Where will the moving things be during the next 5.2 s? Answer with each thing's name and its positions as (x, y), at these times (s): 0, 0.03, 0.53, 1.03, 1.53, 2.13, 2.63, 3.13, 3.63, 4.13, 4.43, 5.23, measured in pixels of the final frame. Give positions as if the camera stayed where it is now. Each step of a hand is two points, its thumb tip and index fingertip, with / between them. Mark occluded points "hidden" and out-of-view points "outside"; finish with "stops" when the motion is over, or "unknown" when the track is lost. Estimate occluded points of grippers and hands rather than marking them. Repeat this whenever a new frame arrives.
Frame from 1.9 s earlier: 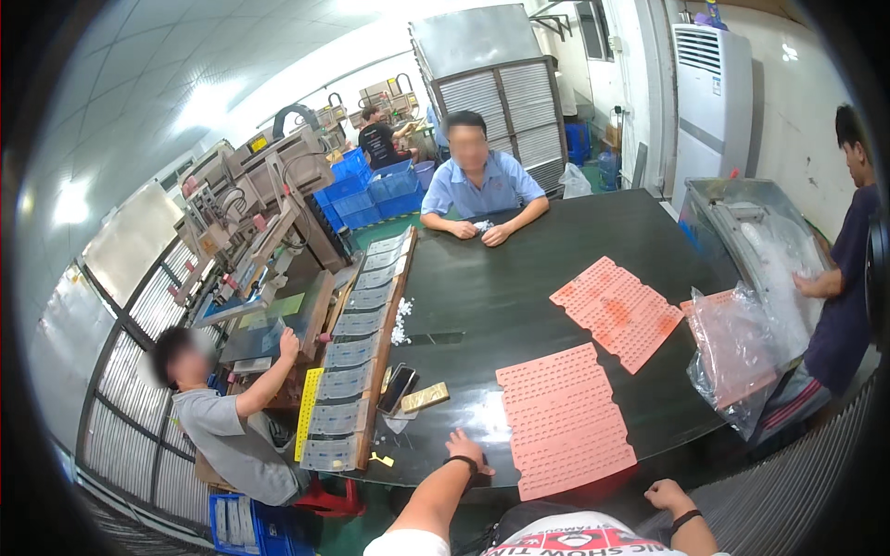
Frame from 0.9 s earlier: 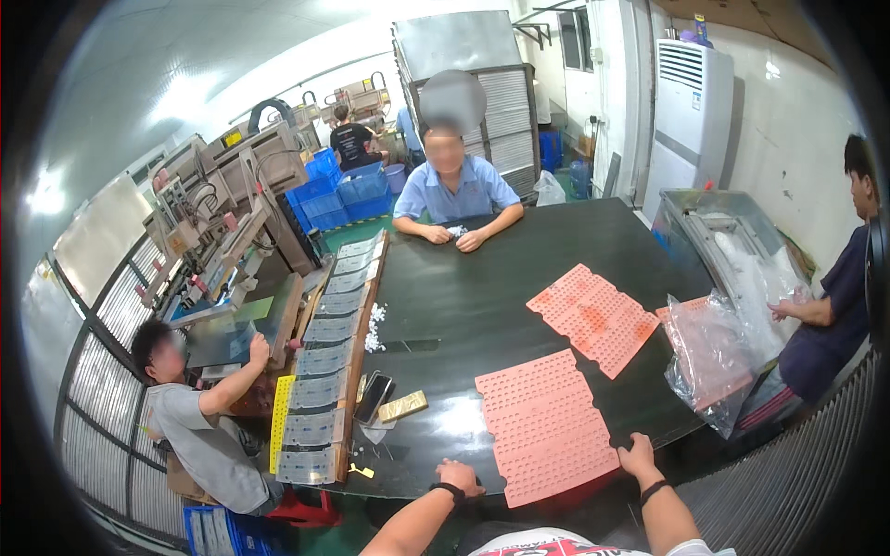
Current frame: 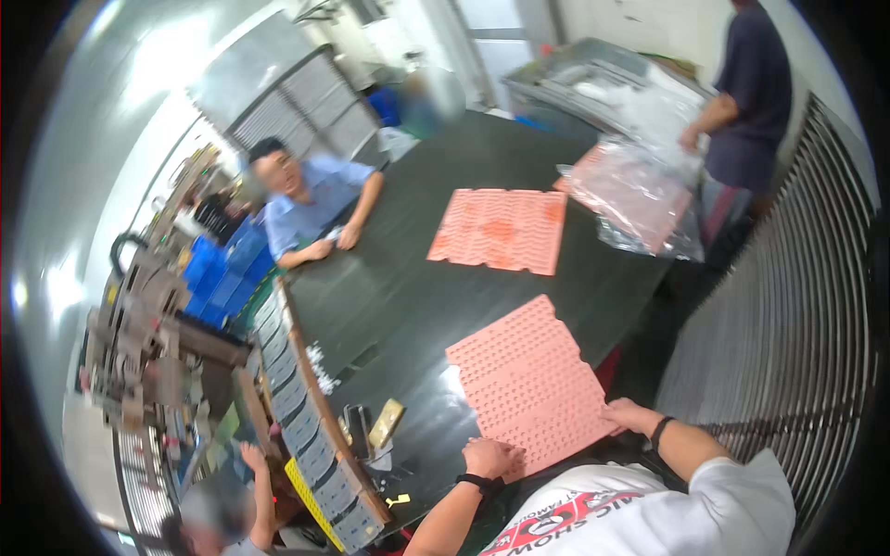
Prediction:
pink perforated tray: (530, 385) (534, 383) (598, 340) (613, 293) (627, 259) (629, 240) stops
left hand: (523, 451)/(509, 447) (525, 451)/(509, 446) (582, 430)/(564, 414) (523, 444)/(494, 427) (522, 449)/(489, 433) (512, 442)/(484, 430) (472, 465)/(450, 460) (507, 441)/(458, 435) (526, 422)/(473, 438) (524, 424)/(471, 439) (522, 429)/(466, 439) (530, 423)/(475, 438)
right hand: (601, 414)/(602, 419) (601, 413)/(602, 418) (642, 368)/(629, 365) (663, 310)/(650, 314) (666, 272)/(656, 279) (635, 323)/(652, 320) (593, 355)/(604, 333) (694, 232)/(694, 231) (683, 228)/(686, 227) (683, 231)/(684, 226) (684, 231)/(684, 228) (650, 202)/(651, 202)

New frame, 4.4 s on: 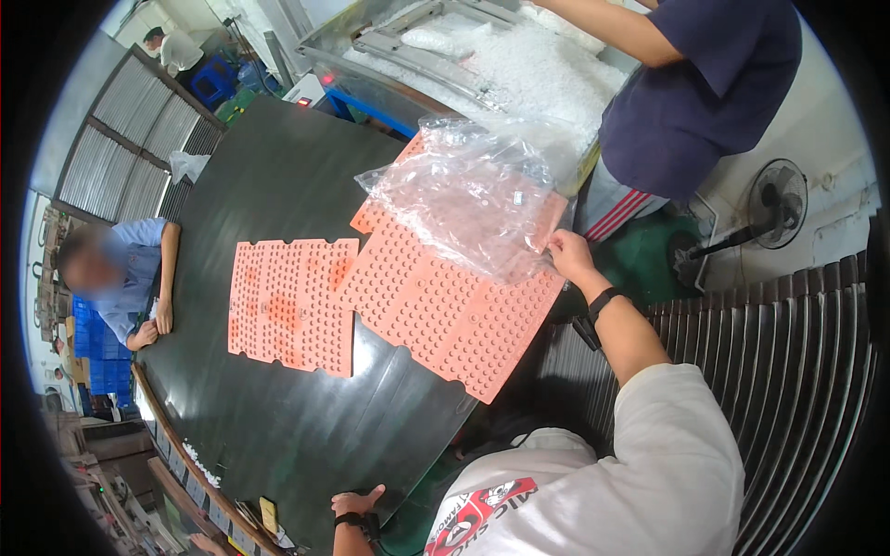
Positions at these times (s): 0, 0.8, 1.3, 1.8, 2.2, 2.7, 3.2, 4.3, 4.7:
clear plastic bag: (467, 195) (461, 196) (467, 192) (480, 195) (475, 201) (427, 252) (278, 343) (234, 340) (239, 351)
left hand: (383, 489)/(341, 497) (387, 487)/(347, 499) (377, 471)/(347, 478) (425, 243)/(418, 246) (405, 254)/(413, 263) (372, 327)/(385, 327) (345, 351)/(355, 344) (338, 322)/(346, 308) (282, 346)/(296, 318)
right hand: (550, 246)/(552, 241) (500, 205)/(501, 203) (489, 212)/(490, 209) (549, 228)/(561, 220) (559, 233)/(568, 231) (527, 220)/(533, 219) (411, 220)/(419, 216) (201, 201)/(220, 187) (179, 236)/(189, 219)

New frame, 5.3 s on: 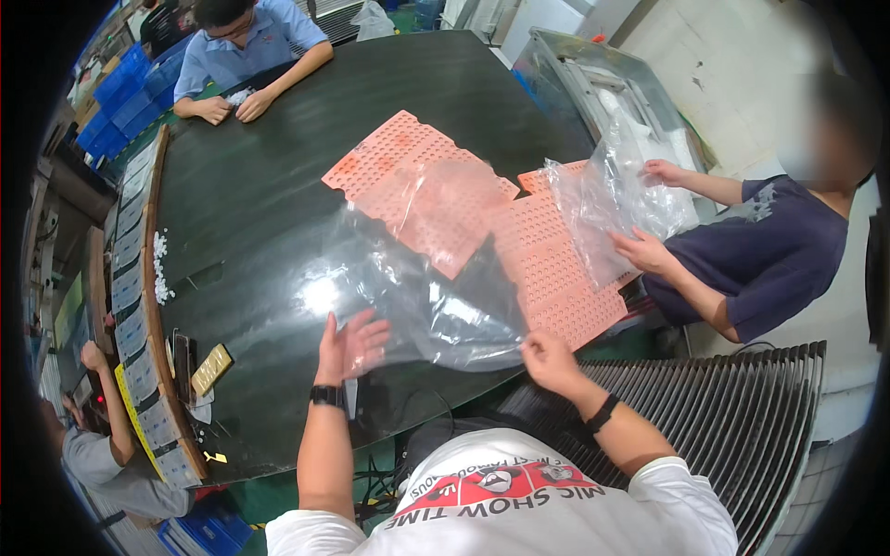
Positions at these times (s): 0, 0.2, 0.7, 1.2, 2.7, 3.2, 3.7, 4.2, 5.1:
clear plastic bag: (424, 271) (424, 292) (547, 249) (631, 217) (410, 310) (417, 323) (328, 352) (348, 391) (348, 391)
clear plastic bag: (591, 222) (591, 222) (591, 222) (591, 222) (610, 233) (427, 265) (411, 285) (400, 284) (452, 257)
left hand: (326, 312)/(372, 311) (326, 338)/(361, 341) (325, 349)/(347, 353) (305, 368)/(320, 376) (307, 384)/(301, 359) (353, 348)/(327, 318) (315, 363)/(303, 345) (435, 330)/(428, 302) (311, 300)/(315, 287)
right hand: (525, 347)/(529, 348) (492, 348)/(504, 325) (536, 209)/(526, 198) (614, 235)/(614, 228) (625, 250)/(630, 246) (417, 386)/(402, 364) (506, 292)/(507, 288) (469, 269)/(465, 273) (538, 236)/(538, 234)

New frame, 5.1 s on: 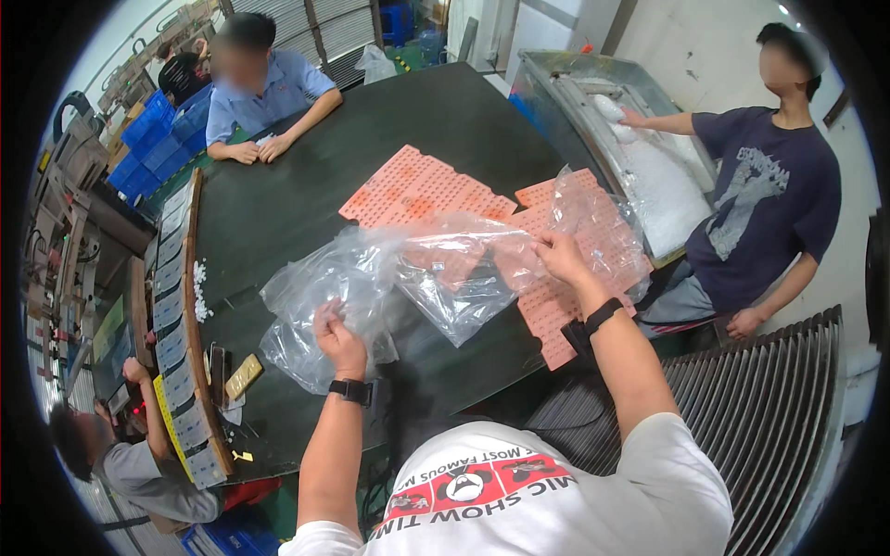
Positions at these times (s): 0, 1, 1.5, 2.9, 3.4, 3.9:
clear plastic bag: (452, 271) (572, 215) (584, 215) (468, 170) (480, 176) (485, 166)
left hand: (329, 314)/(333, 303) (299, 332)/(296, 326) (353, 325)/(320, 313) (359, 140)/(358, 137) (366, 150)/(358, 149) (373, 137)/(375, 139)
right hand: (533, 246)/(534, 244) (633, 154)/(635, 162) (616, 133)/(625, 146) (577, 148)/(572, 154) (589, 145)/(589, 150) (601, 128)/(599, 131)

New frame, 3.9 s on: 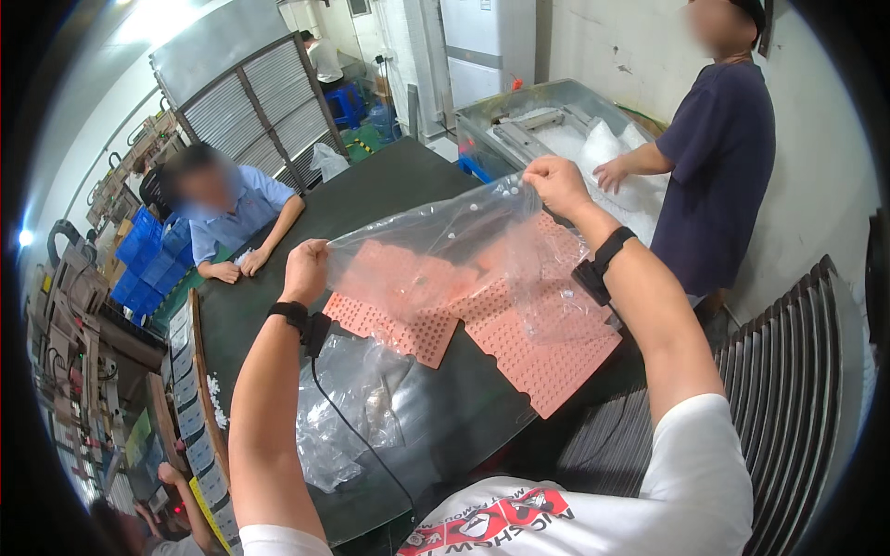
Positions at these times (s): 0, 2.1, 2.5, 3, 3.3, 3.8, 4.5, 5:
clear plastic bag: (428, 250) (421, 284) (418, 274) (426, 234) (423, 232) (434, 225) (441, 231) (411, 230)
left hand: (325, 249)/(328, 250) (449, 273)/(455, 269) (424, 253)/(430, 257) (381, 207)/(377, 212) (381, 207)/(376, 212) (405, 193)/(397, 195) (360, 251)/(358, 251) (307, 232)/(298, 237)
right hand: (526, 177)/(527, 179) (441, 257)/(446, 265) (437, 243)/(438, 247) (455, 200)/(457, 199) (460, 188)/(459, 188) (443, 175)/(445, 152) (501, 141)/(491, 147) (514, 146)/(508, 144)

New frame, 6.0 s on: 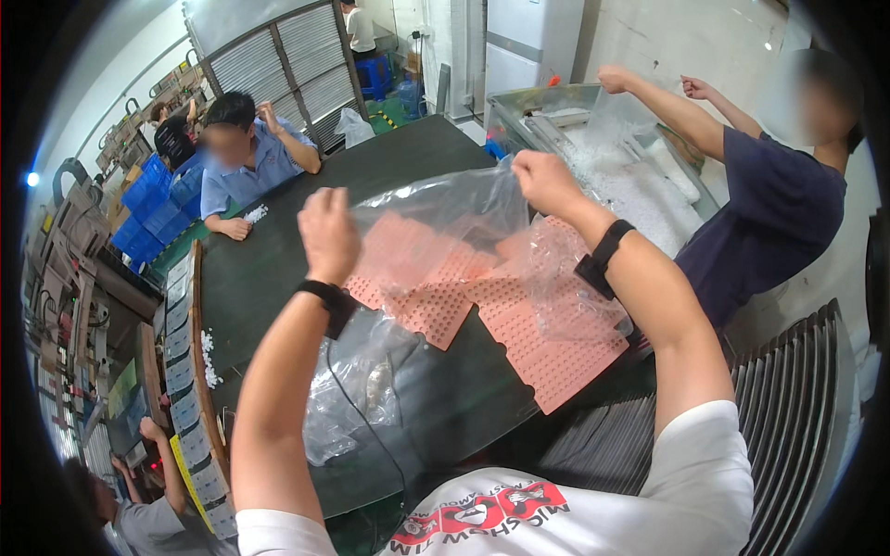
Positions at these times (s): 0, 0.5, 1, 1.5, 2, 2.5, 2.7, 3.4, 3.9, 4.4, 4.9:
clear plastic bag: (438, 229) (393, 248) (393, 221) (415, 222) (437, 223) (453, 219) (453, 225) (458, 198) (465, 191) (458, 231) (454, 261)
left hand: (351, 216)/(350, 201) (469, 254)/(465, 259) (460, 250)/(457, 257) (438, 260)/(436, 259) (434, 262)/(436, 261) (416, 255)/(416, 255) (408, 246)/(410, 245) (410, 215)/(408, 215) (425, 184)/(424, 187) (429, 186)/(424, 189) (417, 202)/(413, 204)
right hand: (511, 168)/(515, 170) (458, 202)/(453, 212) (458, 254)/(449, 247) (482, 245)/(481, 246) (493, 242)/(486, 239) (501, 219)/(495, 223) (500, 212)/(492, 214) (504, 175)/(499, 172) (509, 180)/(512, 163) (493, 235)/(497, 226) (492, 251)/(511, 236)

